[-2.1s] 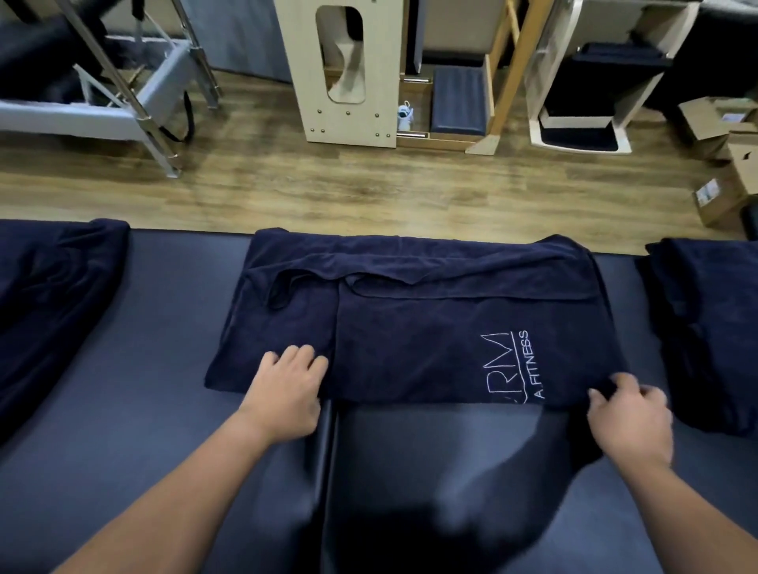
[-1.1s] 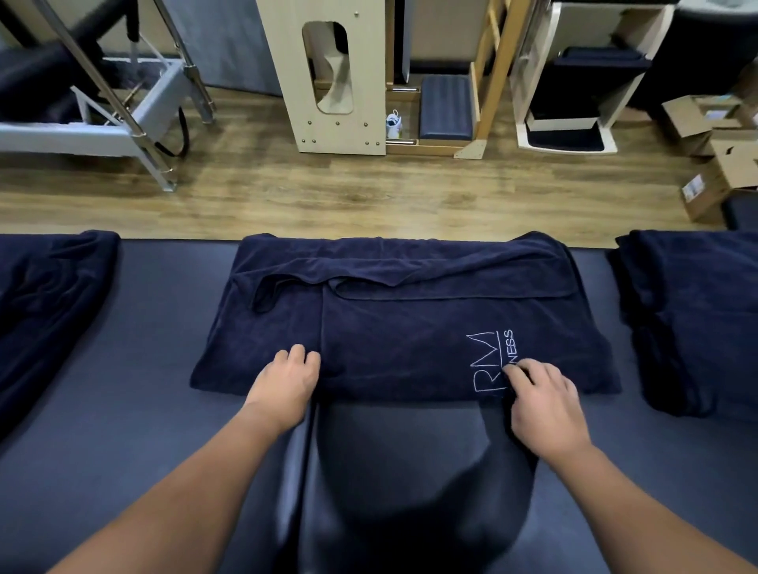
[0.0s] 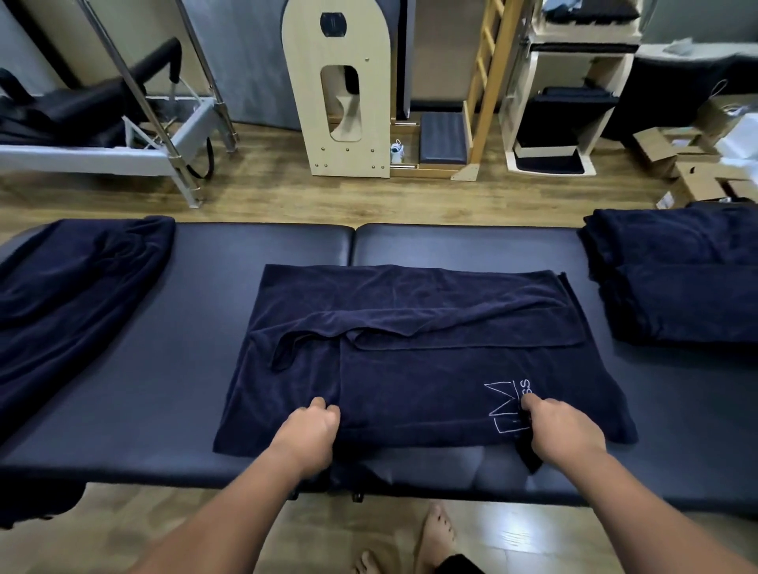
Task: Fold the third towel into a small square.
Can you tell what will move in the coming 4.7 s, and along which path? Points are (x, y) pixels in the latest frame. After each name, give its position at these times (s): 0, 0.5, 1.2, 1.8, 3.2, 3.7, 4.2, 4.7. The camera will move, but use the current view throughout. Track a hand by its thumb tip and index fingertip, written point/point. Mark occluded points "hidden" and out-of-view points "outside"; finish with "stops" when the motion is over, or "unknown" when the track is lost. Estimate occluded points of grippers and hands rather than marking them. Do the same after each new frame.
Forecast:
navy towel with white logo: (420, 355) (416, 358) (422, 338) (420, 336) (430, 329) (444, 328) (424, 332) (419, 317)
left hand: (315, 436)/(325, 422) (316, 370)/(314, 350) (288, 262)/(283, 264) (345, 318)/(348, 288) (394, 267)/(391, 240) (424, 296)/(423, 255) (423, 290)/(416, 258) (282, 365)/(263, 340)
right hand: (547, 428)/(526, 409) (534, 398)/(527, 394) (530, 278)/(532, 278) (510, 281)/(512, 274) (583, 271)/(576, 271) (572, 255)/(577, 250) (487, 287)/(496, 264) (330, 306)/(332, 296)

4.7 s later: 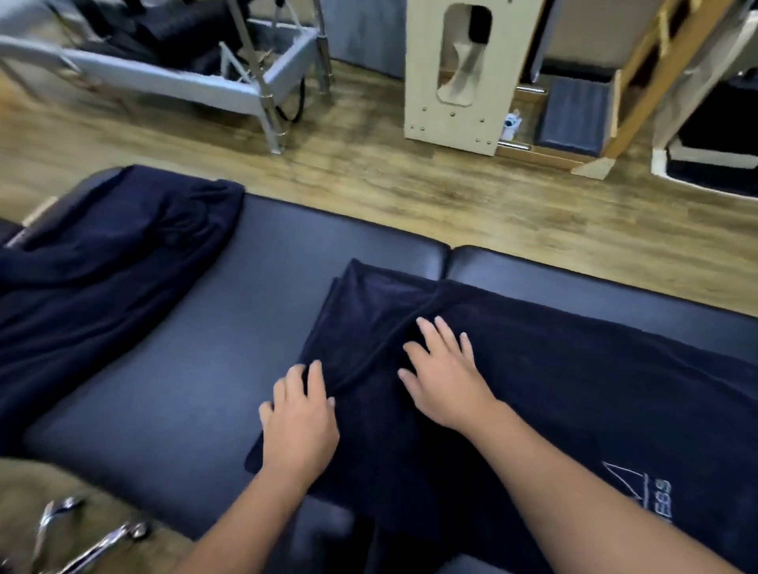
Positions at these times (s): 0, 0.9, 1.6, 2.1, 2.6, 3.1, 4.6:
navy towel with white logo: (521, 420) (396, 435) (390, 458) (472, 465) (464, 460) (493, 454) (464, 473)
left hand: (328, 421)/(313, 382) (251, 455)/(247, 476) (238, 506)/(218, 508) (348, 466)/(340, 400) (429, 480)/(453, 409) (460, 484)/(478, 419) outside
right hand: (403, 368)/(408, 348) (333, 265)/(333, 257) (313, 318)/(314, 310) (354, 420)/(356, 386) (571, 544)/(625, 536) outside outside

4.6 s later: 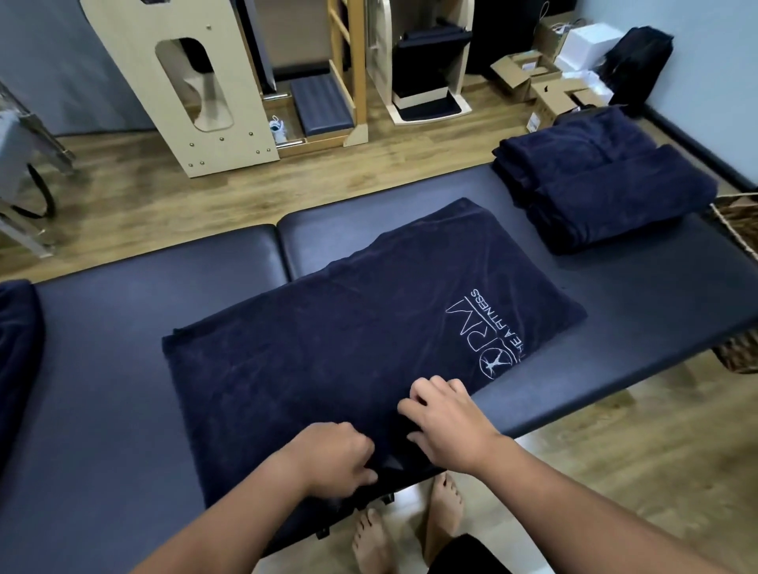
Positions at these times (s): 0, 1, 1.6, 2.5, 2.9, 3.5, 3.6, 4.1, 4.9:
navy towel with white logo: (367, 349) (446, 326) (471, 315) (474, 318) (418, 329) (321, 362) (308, 373) (296, 378) (306, 374)
left hand: (373, 464)/(356, 462) (500, 291)/(498, 243) (498, 238)/(509, 216) (488, 216)/(492, 216) (407, 228)/(413, 231) (230, 321)/(240, 324) (199, 342)/(211, 342) (276, 404)/(248, 357) (190, 342)/(189, 327)
right hand: (415, 441)/(417, 422) (574, 310)/(584, 311) (549, 307)/(552, 284) (559, 306)/(571, 301) (487, 329)/(487, 321) (293, 450)/(285, 418) (262, 473)/(258, 446) (306, 426)/(307, 389) (315, 327)/(307, 290)

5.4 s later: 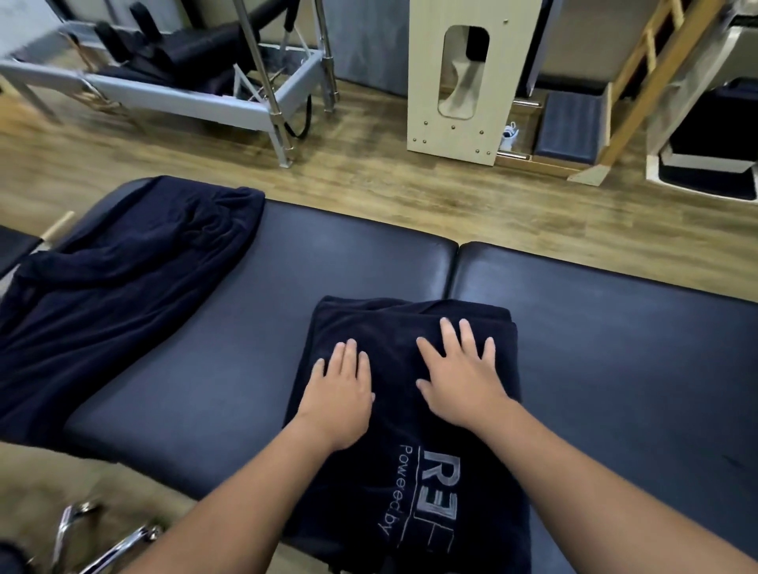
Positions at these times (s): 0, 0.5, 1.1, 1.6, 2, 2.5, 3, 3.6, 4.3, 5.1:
navy towel with white logo: (405, 420) (385, 459) (367, 502) (369, 505) (370, 493) (361, 438) (417, 338) (413, 337) (455, 374) outside
left hand: (373, 390)/(361, 348) (341, 470)/(334, 431) (295, 521)/(288, 522) (295, 556)/(294, 556) (278, 533)/(307, 517) (301, 392)/(315, 378) (350, 298)/(347, 285) (360, 332)/(343, 297) (420, 372)/(401, 310) outside/(738, 483)
right hand: (417, 379)/(422, 333) (437, 530)/(461, 456) outside/(495, 548) outside outside/(488, 527) (536, 431)/(527, 418) (515, 301)/(510, 305) (481, 320)/(482, 316) (508, 400)/(550, 378) outside

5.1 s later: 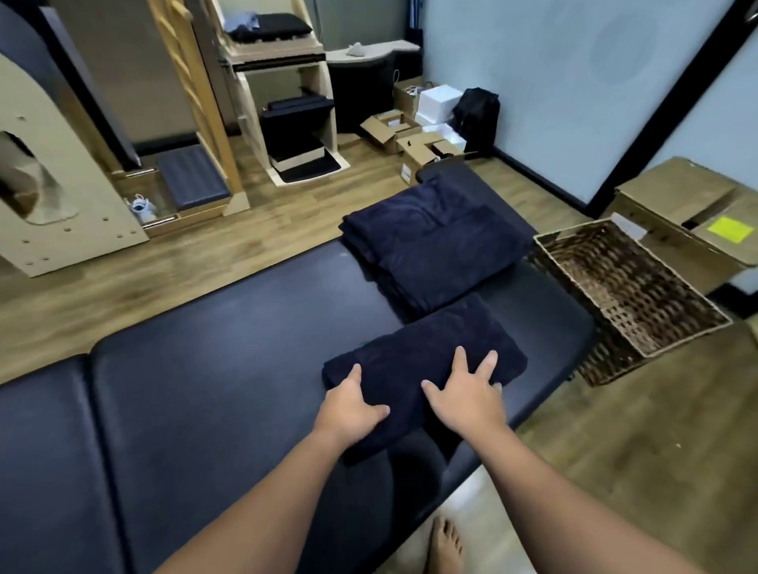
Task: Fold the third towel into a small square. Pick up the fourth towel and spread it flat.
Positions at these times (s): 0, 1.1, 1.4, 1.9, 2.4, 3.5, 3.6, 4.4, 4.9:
navy towel with white logo: (420, 369) (488, 314) (458, 302) stops
left hand: (388, 406)/(353, 359) (465, 379)/(439, 364) (434, 447)/(427, 466) outside outside outside outside outside outside
right hand: (426, 379)/(464, 346) (506, 363)/(516, 320) (490, 423)/(487, 411) outside outside outside outside outside outside

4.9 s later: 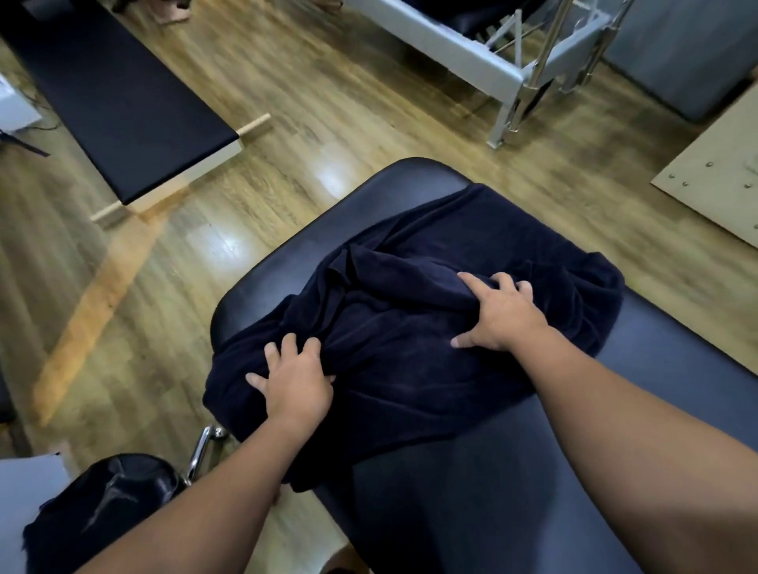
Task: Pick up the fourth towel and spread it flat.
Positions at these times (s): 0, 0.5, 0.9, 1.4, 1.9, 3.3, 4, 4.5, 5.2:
navy towel with white logo: (409, 325) (552, 435) (725, 550) outside outside outside outside outside (734, 542)
left hand: (331, 376)/(317, 353) (488, 428)/(496, 398) (689, 515)/(725, 491) outside outside outside outside (714, 531)/(697, 474) (738, 338)/(728, 286)
right hand: (449, 344)/(463, 269) (649, 493)/(704, 419) outside outside outside outside outside outside outside

